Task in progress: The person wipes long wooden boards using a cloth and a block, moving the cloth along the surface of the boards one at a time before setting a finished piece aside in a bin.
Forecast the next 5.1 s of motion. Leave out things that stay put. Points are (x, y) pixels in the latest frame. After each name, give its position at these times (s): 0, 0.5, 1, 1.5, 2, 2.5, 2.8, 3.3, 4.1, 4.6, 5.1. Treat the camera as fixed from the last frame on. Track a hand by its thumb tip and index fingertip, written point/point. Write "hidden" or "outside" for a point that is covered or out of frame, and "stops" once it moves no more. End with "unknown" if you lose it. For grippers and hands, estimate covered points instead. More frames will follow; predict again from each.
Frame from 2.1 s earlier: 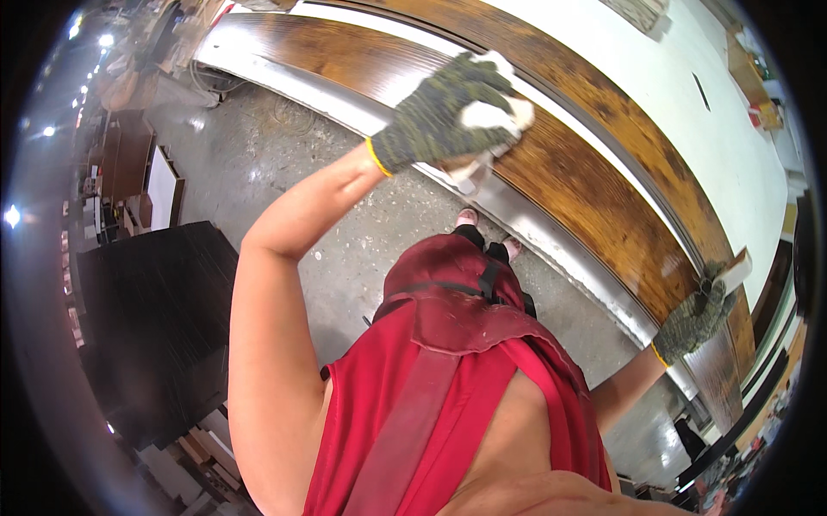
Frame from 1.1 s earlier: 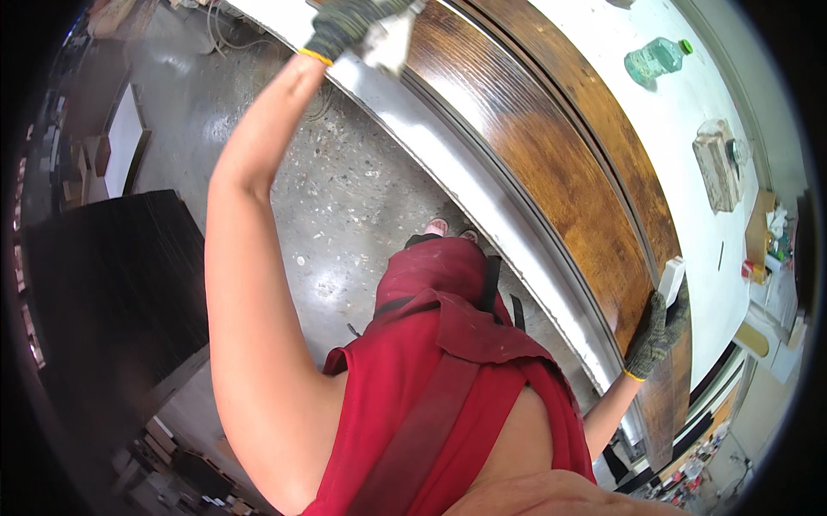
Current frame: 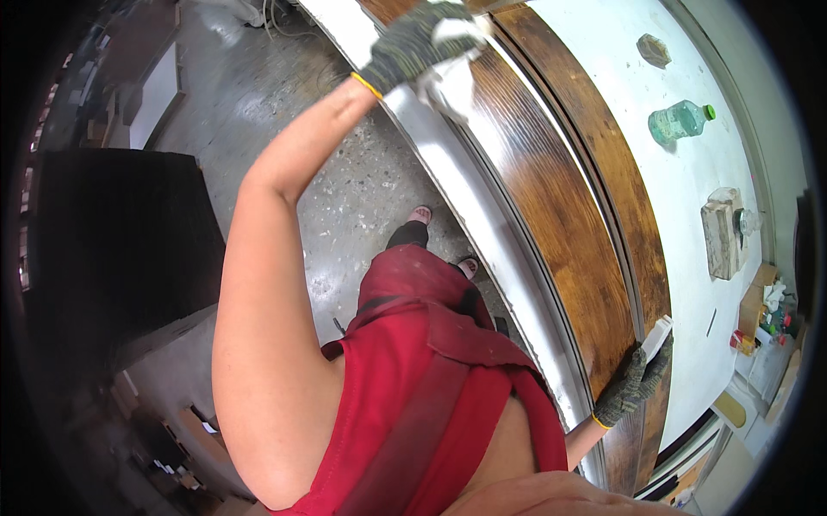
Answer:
stained white cloth: (452, 67) (367, 12) (444, 96) (428, 78) (427, 75) (426, 72) (429, 81) (365, 124) (399, 137) (483, 223) (549, 342)
white sanding block: (656, 338) (682, 270) (487, 21) outside outside outside outside outside (537, 91) (608, 209) (646, 397)
left hand: (470, 49)/(469, 26) outside (455, 130)/(469, 111) (463, 115)/(471, 101) (457, 121)/(468, 104) (457, 114)/(463, 103) (459, 121)/(468, 107) (370, 154)/(395, 114) (408, 153)/(424, 144) (491, 240)/(506, 214) (539, 364)/(562, 338)
right hand: (642, 349)/(665, 337) (686, 300)/(679, 259) (510, 27)/(496, 22) outside outside outside outside outside (518, 104)/(542, 95) (587, 224)/(613, 219) (635, 394)/(650, 392)

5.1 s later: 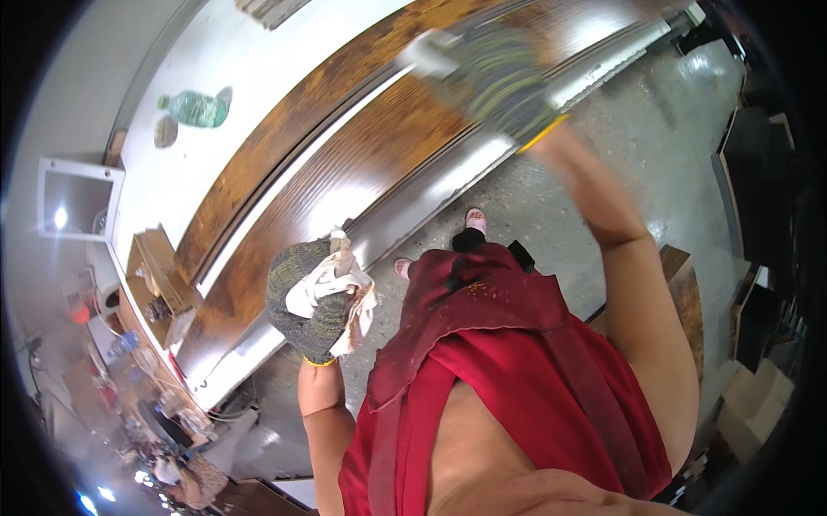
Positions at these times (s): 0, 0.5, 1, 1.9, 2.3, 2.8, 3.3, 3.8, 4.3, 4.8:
stained white cloth: (333, 286) (350, 214) (379, 174) (558, 29) (549, 34) outside outside outside stops
white sanding block: (432, 54) outside outside outside outside outside outside outside outside outside
left hand: (358, 288)/(341, 258) (347, 206)/(333, 178) (384, 164)/(366, 151) (562, 19)/(528, 6) (554, 22)/(523, 23) outside (660, 1)/outside (658, 4)/outside (655, 3)/outside (652, 4)/outside
right hand: (432, 76)/(423, 53) outside (554, 1)/outside outside outside outside outside unknown

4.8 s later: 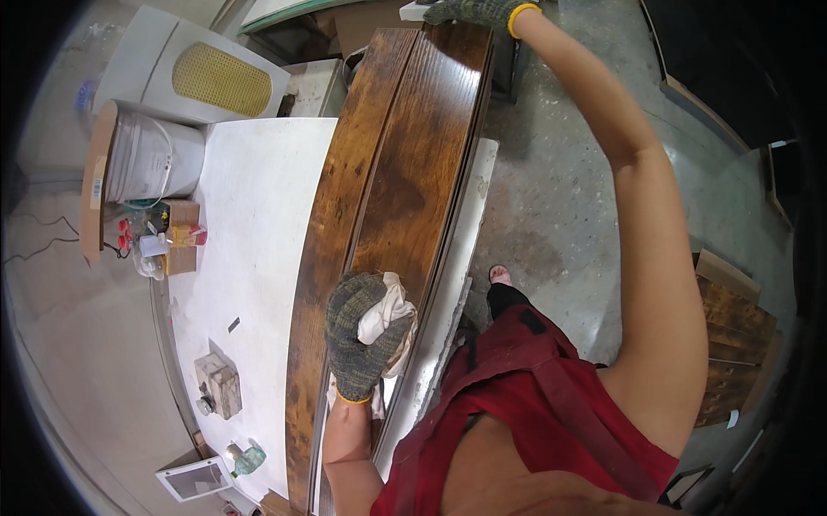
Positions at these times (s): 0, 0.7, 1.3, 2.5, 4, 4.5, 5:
stained white cloth: (386, 316) (387, 315) (386, 310) (367, 315) outside outside outside
white sanding block: (416, 10) (421, 11) (491, 21) (475, 140) (386, 396) (356, 467) (365, 444)
left hand: (406, 322)/(381, 289) (408, 322)/(384, 290) (405, 317)/(379, 284) (376, 308)/(346, 282) outside outside outside
right hand: (429, 21)/(425, 2) (440, 20)/(427, 4) (502, 37)/(495, 3) (495, 172)/(478, 139) (411, 395)/(377, 400) (371, 461)/(350, 469) (383, 440)/(356, 451)

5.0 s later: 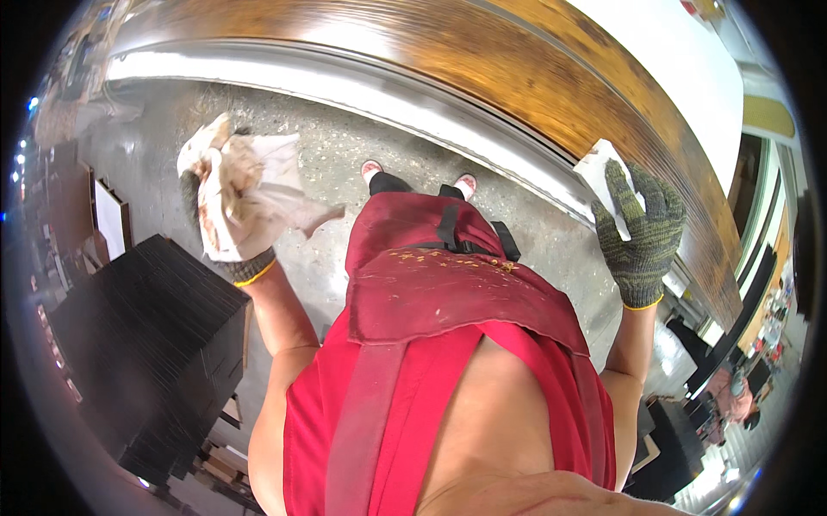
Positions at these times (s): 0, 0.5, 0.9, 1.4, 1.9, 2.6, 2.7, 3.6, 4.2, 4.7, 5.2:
stained white cloth: (246, 191) (186, 209) (179, 204) (169, 172) (133, 142) (139, 128) (136, 131) (147, 117) (113, 113) (217, 12) (132, 45)
white sanding block: (607, 178) (231, 27) (264, 29) (209, 35) (119, 45) (117, 47) (110, 61) (167, 42) (261, 52) outside outside
left hand: (228, 175)/(213, 149) (209, 198)/(170, 176) (174, 191)/(171, 175) (179, 167)/(159, 157) (135, 133)/(133, 121) (145, 124)/(137, 110) (143, 122)/(135, 108) (153, 113)/(145, 97) (125, 96)/(113, 86) (233, 37)/(248, 4) (136, 30)/(131, 23)
right hand: (600, 205)/(608, 164) (245, 40)/(231, 19) (278, 52)/(261, 19) (224, 50)/(200, 28) (126, 47)/(115, 41) (123, 51)/(117, 42) (117, 52)/(113, 43) (174, 59)/(163, 39) (266, 80)/(255, 37) outside outside

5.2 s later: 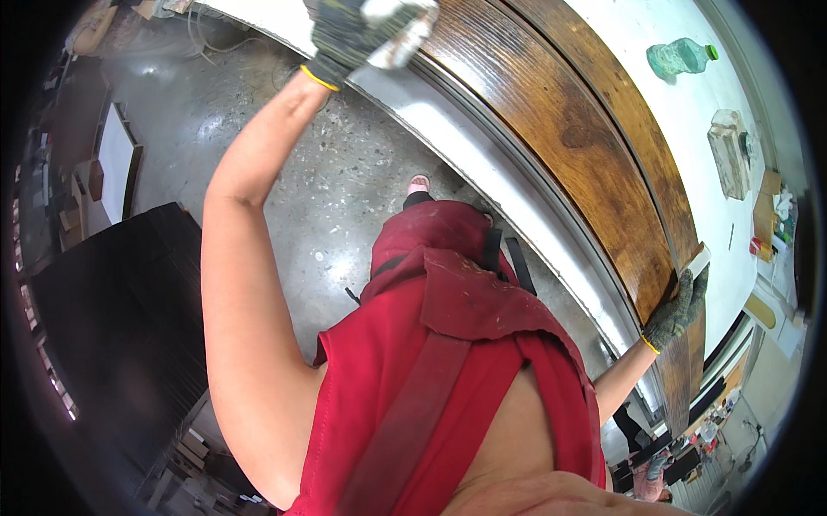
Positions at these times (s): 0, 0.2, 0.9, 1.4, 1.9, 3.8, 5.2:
stained white cloth: (398, 28) (307, 12) (502, 53) outside (615, 186) (674, 328) (690, 395)
white sanding block: (698, 262) (694, 257) (693, 260) (696, 266) (698, 259) (671, 175) (698, 313)
left hand: (428, 10)/outside outside (528, 61)/(532, 32) outside (626, 211)/(641, 167) (663, 204)/(668, 171) (692, 327)/(695, 301)
right hand: (687, 273)/(702, 263) (685, 271)/(700, 258) (684, 271)/(700, 260) (676, 275)/(696, 268) (693, 262)/(710, 254) (672, 341)/(688, 343) (686, 404)/(692, 402)

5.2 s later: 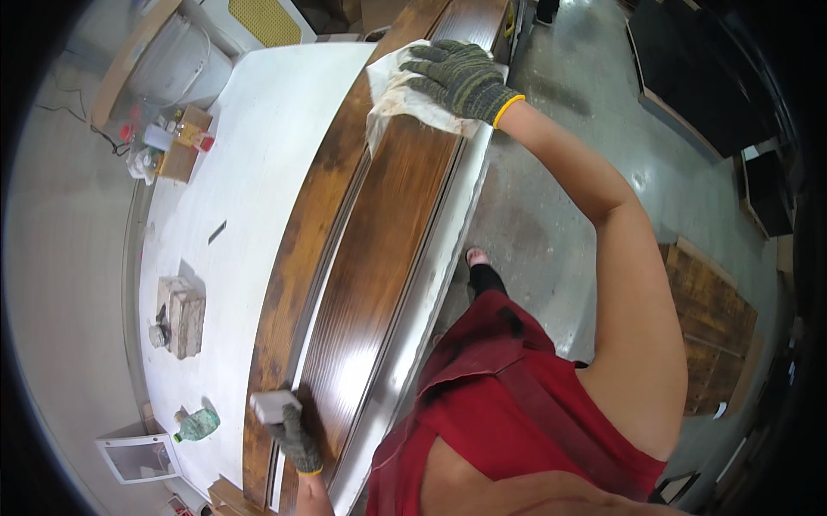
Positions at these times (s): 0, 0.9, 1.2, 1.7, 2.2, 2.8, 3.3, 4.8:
stained white cloth: (403, 93) (495, 12) (415, 85) (525, 21) (499, 42) (440, 100) (326, 358) (438, 302)
white sanding block: (275, 406) (289, 361) (299, 325) (295, 332) (297, 325) (273, 378) (260, 387) (332, 341)
left hand: (288, 404)/(277, 389) (299, 354)/(290, 345) (310, 325)/(297, 314) (311, 331)/(292, 323) (306, 320)/(292, 311) (280, 374)/(281, 353) (288, 384)/(268, 365) (381, 366)/(342, 325)
right hand: (423, 84)/(412, 64) outside (438, 96)/(424, 68) outside (464, 6)/outside (450, 83)/(437, 51) (381, 375)/(347, 344) (438, 269)/(412, 243)

